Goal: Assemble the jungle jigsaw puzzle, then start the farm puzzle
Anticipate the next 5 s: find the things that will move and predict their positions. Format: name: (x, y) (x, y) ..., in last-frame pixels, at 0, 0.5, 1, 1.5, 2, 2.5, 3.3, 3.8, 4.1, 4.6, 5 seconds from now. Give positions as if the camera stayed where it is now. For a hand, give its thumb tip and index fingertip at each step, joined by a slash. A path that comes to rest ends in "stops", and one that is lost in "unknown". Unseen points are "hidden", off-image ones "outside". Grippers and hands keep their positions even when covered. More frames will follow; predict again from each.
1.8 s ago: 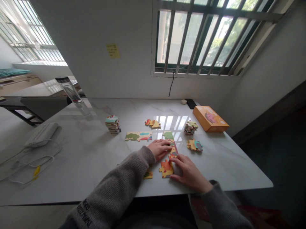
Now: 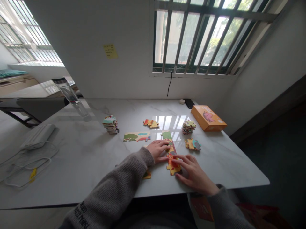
red and yellow plant puzzle piece: (148, 122) (148, 122) (148, 122) (146, 122) (146, 123) (145, 128) (153, 140) (159, 157) (161, 167) (164, 170) (164, 169)
left hand: (169, 160)/(171, 149) (145, 138)/(147, 135) (145, 142)/(147, 139) (145, 143)/(147, 139) (145, 142)/(147, 138) (142, 129)/(139, 128) (153, 145)/(153, 136) (159, 164)/(160, 151) (162, 176)/(163, 160) (164, 179)/(164, 163) (165, 177)/(166, 163)
right hand: (178, 175)/(171, 161) (179, 161)/(172, 155) (158, 134)/(153, 132) (149, 125)/(149, 123) (150, 126)/(147, 119) (144, 134)/(143, 121) (154, 134)/(156, 135) (160, 134)/(157, 133) (164, 141)/(161, 138) (173, 169)/(169, 168) (172, 170)/(168, 166)

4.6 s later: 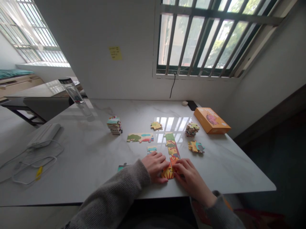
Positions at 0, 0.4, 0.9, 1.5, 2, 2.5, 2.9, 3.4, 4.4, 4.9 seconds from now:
teal and green puzzle piece: (152, 149) (152, 149) (152, 149) (153, 153) (151, 154) (150, 151) (152, 147) (154, 143) (152, 143) (153, 146)
left hand: (167, 181)/(167, 165) (168, 180)/(169, 165) (170, 179)/(170, 165) (151, 157)/(153, 149) (147, 157)/(151, 150) (148, 155)/(152, 147) (149, 152)/(151, 144) (150, 148)/(150, 140) (144, 143)/(151, 136) (149, 145)/(150, 141)
right hand: (176, 172)/(173, 170) (175, 172)/(172, 168) (174, 174)/(170, 166) (175, 175)/(171, 167) (175, 174)/(171, 168) (167, 162)/(163, 155) (155, 143)/(153, 138) (157, 141)/(158, 134) (153, 148)/(157, 143) (158, 144)/(154, 141)

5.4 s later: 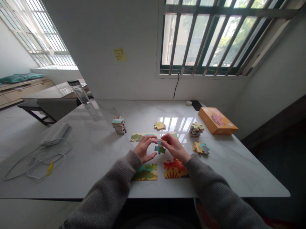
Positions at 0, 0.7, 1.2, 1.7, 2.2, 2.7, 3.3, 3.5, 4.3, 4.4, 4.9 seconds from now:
teal and green puzzle piece: (160, 148) (157, 145) (162, 135) (165, 136) stops
yellow puzzle piece: (160, 126) (160, 126) (160, 126) (160, 126) (160, 126) (160, 126) (160, 126) (160, 126) (159, 126) (159, 125) (156, 137)
left hand: (155, 152)/(156, 145) (155, 150)/(156, 138) (159, 140)/(161, 129) (163, 139)/(164, 135) (164, 141)/(166, 137) (163, 140)/(165, 134) (148, 141)/(148, 133) stops
right hand: (161, 141)/(163, 140) (179, 131)/(176, 127) (174, 140)/(171, 140) (173, 140)/(170, 138) (172, 141)/(170, 140) (172, 142)/(169, 139) (171, 141)/(170, 139) (170, 137)/(168, 133) (162, 130)/(158, 125) (161, 129)/(157, 123) (159, 142)/(154, 135)

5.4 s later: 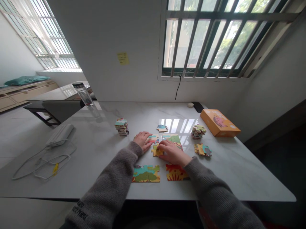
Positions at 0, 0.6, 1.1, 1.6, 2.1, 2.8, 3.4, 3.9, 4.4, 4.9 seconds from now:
yellow puzzle piece: (157, 150) (158, 151) (163, 170) (163, 172) stops
puzzle strip with green bush and teal water: (143, 174) (143, 174) (145, 175) (139, 174) (135, 174) stops
left hand: (151, 142)/(152, 135) (147, 163)/(148, 159) (148, 164)/(149, 161) (159, 179)/(162, 165) (154, 179)/(157, 170) (155, 179)/(156, 173) (155, 179)/(156, 171) stops
right hand: (160, 156)/(158, 152) (159, 156)/(158, 151) (167, 177)/(162, 171) (167, 179)/(163, 174) (168, 178)/(164, 169) (168, 175)/(168, 177) (168, 179)/(165, 176) (168, 178)/(165, 178) (168, 178)/(165, 179) (171, 175)/(169, 178)

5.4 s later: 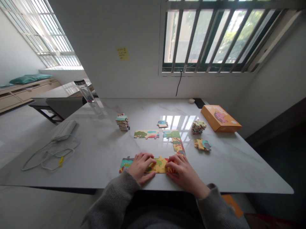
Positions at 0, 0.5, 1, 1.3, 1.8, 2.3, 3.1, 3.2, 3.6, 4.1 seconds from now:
cream puzzle strip with tree: (147, 134) (147, 134) (147, 134) (147, 134) (147, 134) (147, 134) (141, 133) (141, 133) (140, 133) (138, 132)
left hand: (153, 172)/(155, 164) (130, 156)/(131, 152) (124, 159)/(124, 157) (127, 162)/(128, 159) (137, 138)/(138, 136) (133, 138)/(135, 136) (129, 137)/(131, 133) stops
right hand: (169, 171)/(167, 170) (187, 159)/(183, 156) (187, 160)/(183, 158) (187, 160)/(183, 154) (187, 160)/(183, 155) (177, 151)/(172, 147) (154, 141)/(150, 137) (155, 142)/(150, 137) (166, 130)/(161, 127) (165, 126)/(163, 124)

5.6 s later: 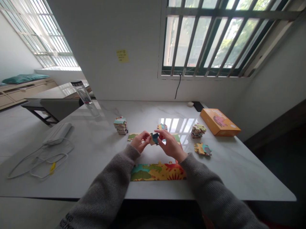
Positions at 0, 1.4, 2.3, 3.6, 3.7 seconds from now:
left hand: (151, 137)/(150, 139) (150, 143)/(153, 138) (152, 145)/(155, 139) (156, 148)/(159, 141) (157, 149)/(159, 141)
right hand: (159, 139)/(154, 132) (160, 139)/(158, 134) (164, 140)/(162, 137) (166, 141)/(162, 139) (166, 141)/(162, 139)

